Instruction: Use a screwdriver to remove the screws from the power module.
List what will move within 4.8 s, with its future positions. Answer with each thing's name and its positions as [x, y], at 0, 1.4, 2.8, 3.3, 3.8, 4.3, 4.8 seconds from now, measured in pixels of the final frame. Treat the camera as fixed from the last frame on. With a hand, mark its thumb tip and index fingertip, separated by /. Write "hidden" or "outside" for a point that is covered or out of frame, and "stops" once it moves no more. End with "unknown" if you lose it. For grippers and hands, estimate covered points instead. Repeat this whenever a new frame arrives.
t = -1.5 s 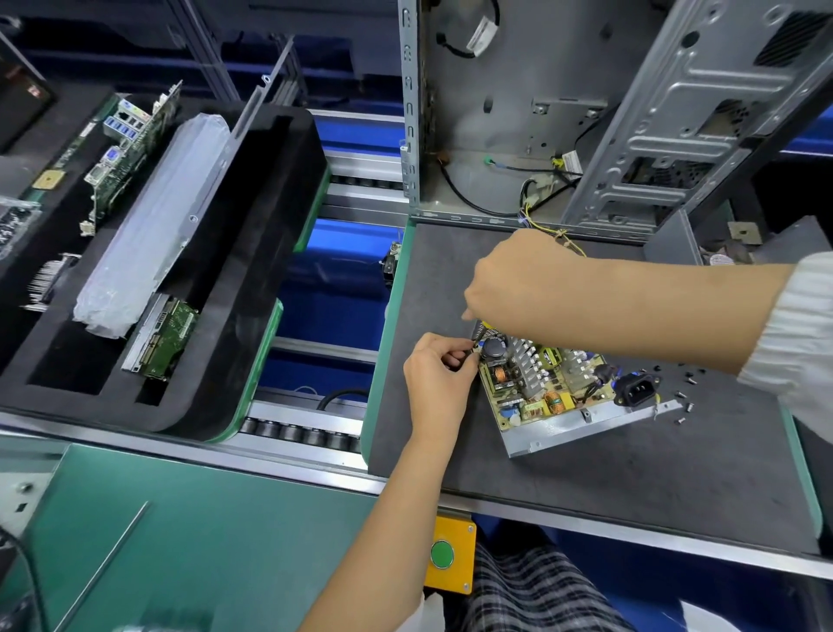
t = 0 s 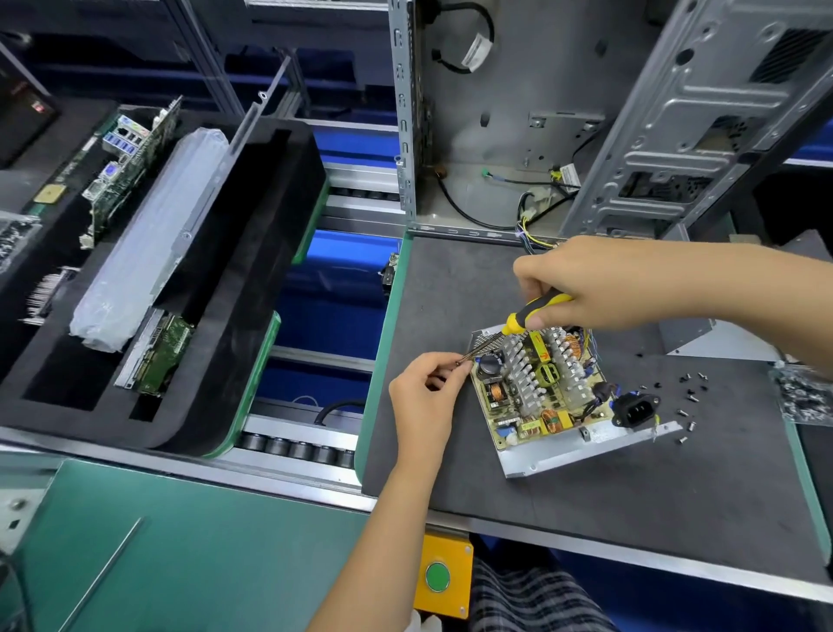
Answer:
yellow and black screwdriver: [518, 322] [516, 390] [531, 348] [531, 349] [539, 350] [535, 347] [535, 338]
small dark screw: [465, 358] [433, 390] [434, 367] [431, 366] [440, 368] [439, 374] [439, 355]
left hand: [465, 364]/[467, 361] [460, 377]/[465, 361] [443, 352]/[428, 393] [445, 352]/[432, 389] [455, 356]/[429, 395] [460, 351]/[440, 389] [448, 341]/[437, 384]
right hand: [520, 324]/[536, 299] [536, 403]/[568, 402] [541, 343]/[540, 357] [543, 341]/[543, 359] [550, 342]/[550, 360] [547, 352]/[535, 351] [545, 343]/[536, 343]

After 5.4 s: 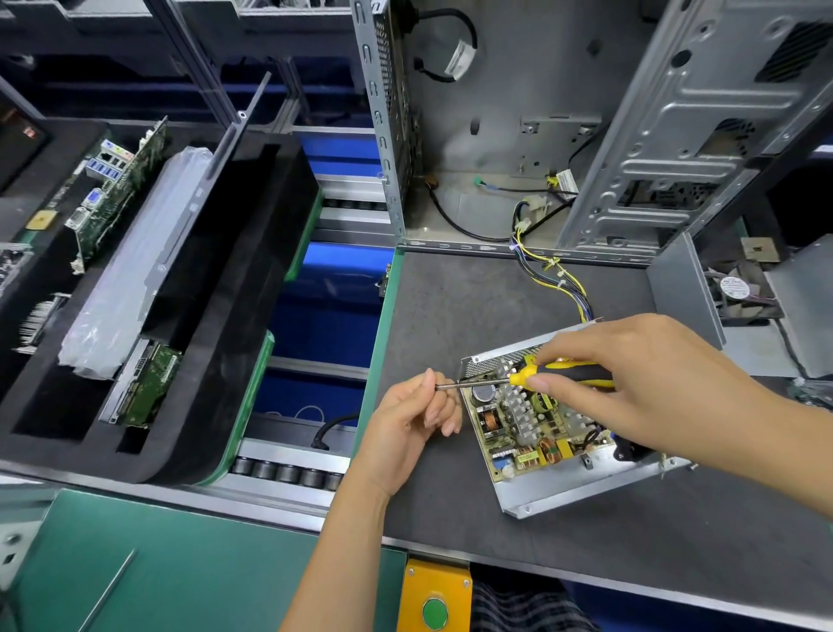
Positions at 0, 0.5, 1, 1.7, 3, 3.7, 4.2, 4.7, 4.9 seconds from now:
yellow and black screwdriver: [527, 377] [524, 369] [512, 356] [509, 363] [513, 358] [521, 350] [513, 353] [499, 351] [494, 351]
small dark screw: [436, 387] [441, 379] [450, 382] [446, 390] [429, 390] [441, 389] [453, 388] stops
left hand: [434, 369]/[427, 417] [414, 364]/[457, 410] [436, 379]/[446, 393] [454, 396]/[454, 388] [446, 395]/[441, 389] [458, 394]/[451, 384] [463, 399]/[454, 390] [469, 396]/[461, 387] [470, 395]/[461, 387]
right hand: [533, 382]/[532, 377] [535, 380]/[553, 367] [515, 360]/[532, 347] [517, 370]/[533, 358] [518, 363]/[530, 355] [520, 315]/[552, 348] [502, 347]/[526, 347] [470, 346]/[499, 342] [464, 348]/[493, 342]

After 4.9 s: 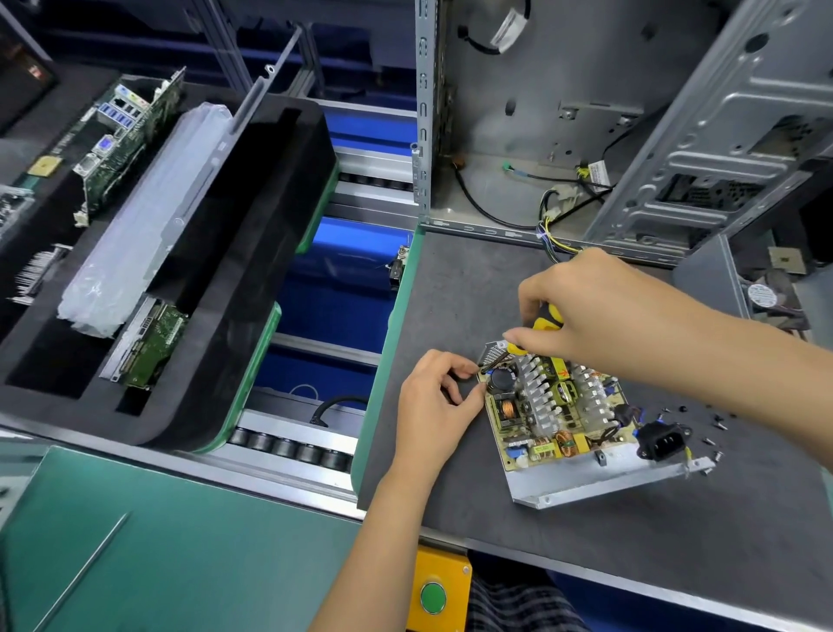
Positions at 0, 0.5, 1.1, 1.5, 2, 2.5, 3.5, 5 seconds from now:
yellow and black screwdriver: [527, 336] [524, 338] [523, 337] [525, 335] [521, 334] [519, 334] [516, 334] [509, 340]
right hand: [496, 331]/[527, 328] [493, 331]/[520, 327] [491, 333]/[519, 325] [493, 334]/[522, 325] [491, 333]/[524, 322] [485, 336]/[516, 322] [481, 334]/[511, 316] [480, 335]/[519, 326]

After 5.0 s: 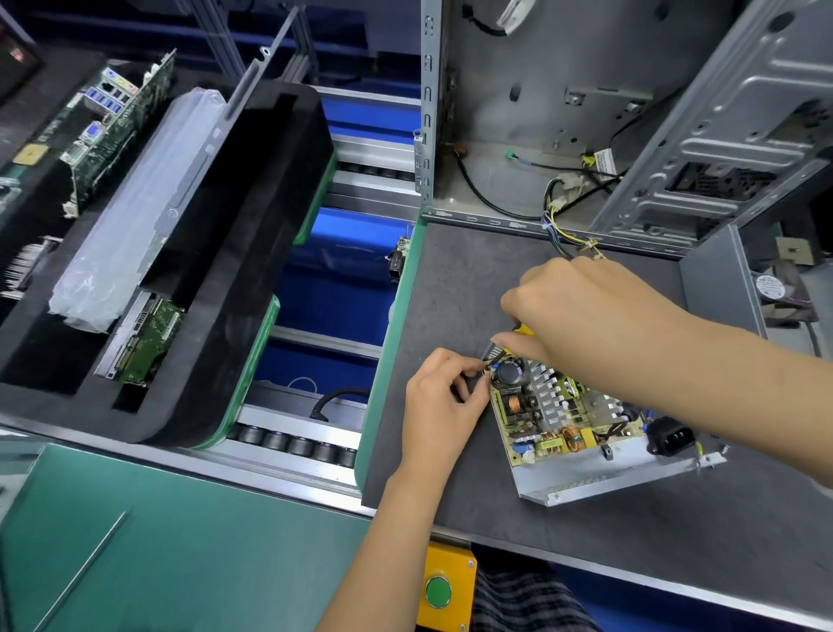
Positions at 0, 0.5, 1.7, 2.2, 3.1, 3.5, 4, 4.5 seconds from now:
yellow and black screwdriver: [518, 335] [504, 346] [505, 339] [512, 342] [524, 348] stops
left hand: [484, 374]/[484, 371] [482, 377]/[482, 373] [505, 342]/[500, 326] [535, 349]/[526, 328] [540, 351]/[540, 320] [538, 355]/[540, 339] [529, 350]/[551, 335] [534, 358]/[551, 345]
right hand: [488, 330]/[529, 320] [529, 328]/[502, 308] [505, 314]/[479, 310] [490, 333]/[486, 297] [531, 330]/[507, 303] [526, 341]/[516, 307] [550, 332]/[512, 304] [514, 321]/[539, 307]

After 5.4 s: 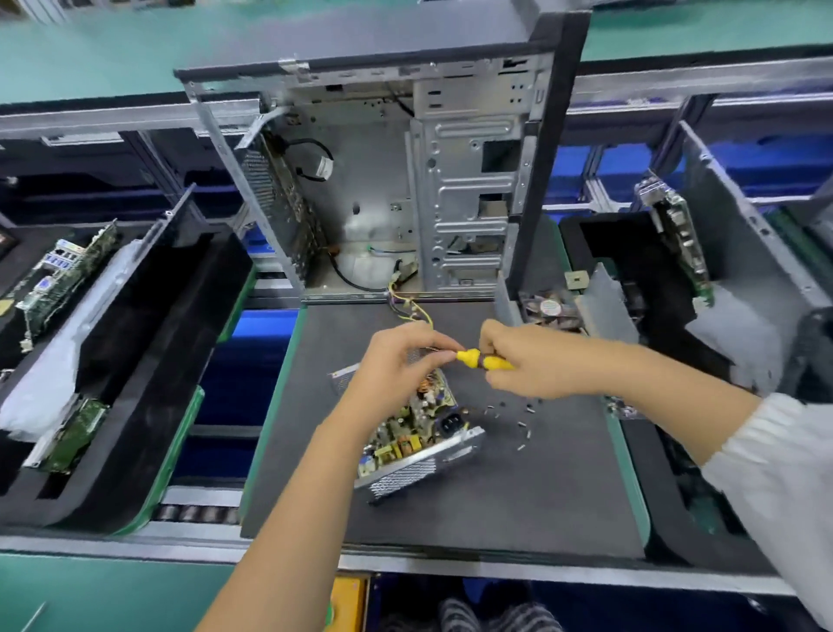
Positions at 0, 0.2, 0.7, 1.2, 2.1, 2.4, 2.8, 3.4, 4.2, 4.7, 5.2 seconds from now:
yellow and black screwdriver: [474, 358] [530, 365] [506, 391] [511, 342] [498, 357] [490, 360] [485, 361] [442, 368] [334, 415] [333, 435] [336, 435]
small dark screw: hidden hidden hidden [467, 355] [393, 352] [388, 358] [386, 366] [356, 379] [312, 471] [342, 475] [344, 476]
left hand: [451, 356]/[459, 348] [474, 339]/[478, 318] [423, 378]/[433, 372] [469, 359]/[483, 362] [387, 343]/[400, 367] [385, 349]/[395, 378] [381, 354]/[387, 389] [346, 362]/[360, 399] [301, 440]/[322, 464] [356, 473]/[358, 465] [357, 474]/[359, 464]
right hand: [483, 374]/[492, 362] [521, 382]/[536, 387] [498, 398]/[503, 392] [469, 356]/[483, 360] [504, 373]/[487, 354] [499, 373]/[477, 350] [487, 377]/[468, 353] [454, 384]/[447, 360] [323, 413]/[335, 397] [319, 436]/[332, 420] [322, 438]/[333, 422]

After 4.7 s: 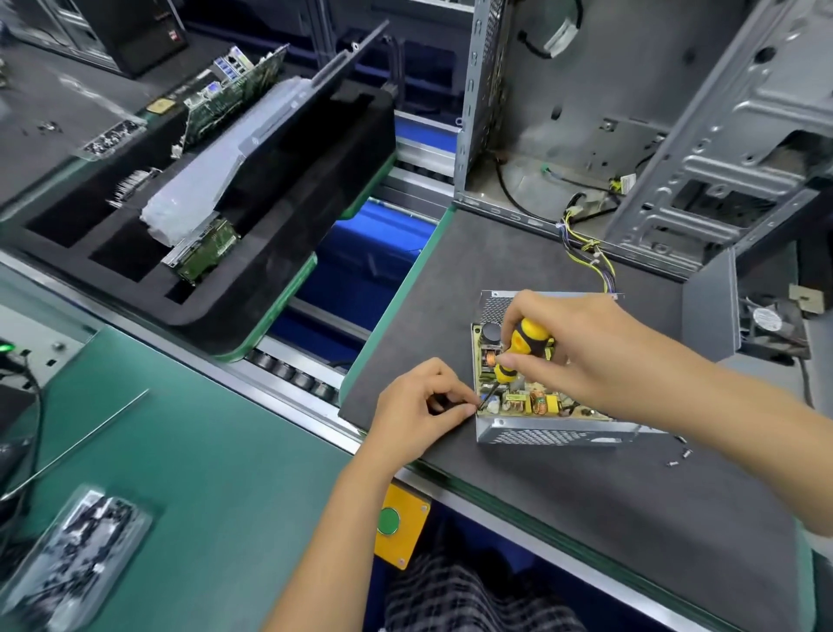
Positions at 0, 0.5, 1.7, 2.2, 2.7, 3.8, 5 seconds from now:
yellow and black screwdriver: [512, 362] [512, 363] [510, 366] [493, 374] [504, 372] [513, 377] [509, 370]
left hand: [474, 407]/[483, 401] [474, 408]/[485, 401] [469, 404]/[479, 398] [476, 412]/[485, 403] [494, 406]/[481, 402] [518, 379]/[526, 357] [527, 383]/[528, 356]
right hand: [497, 357]/[512, 345] [497, 360]/[509, 347] [486, 367]/[510, 353] [472, 344]/[508, 335] [515, 361]/[503, 350] [475, 344]/[519, 342] [502, 328]/[534, 345]

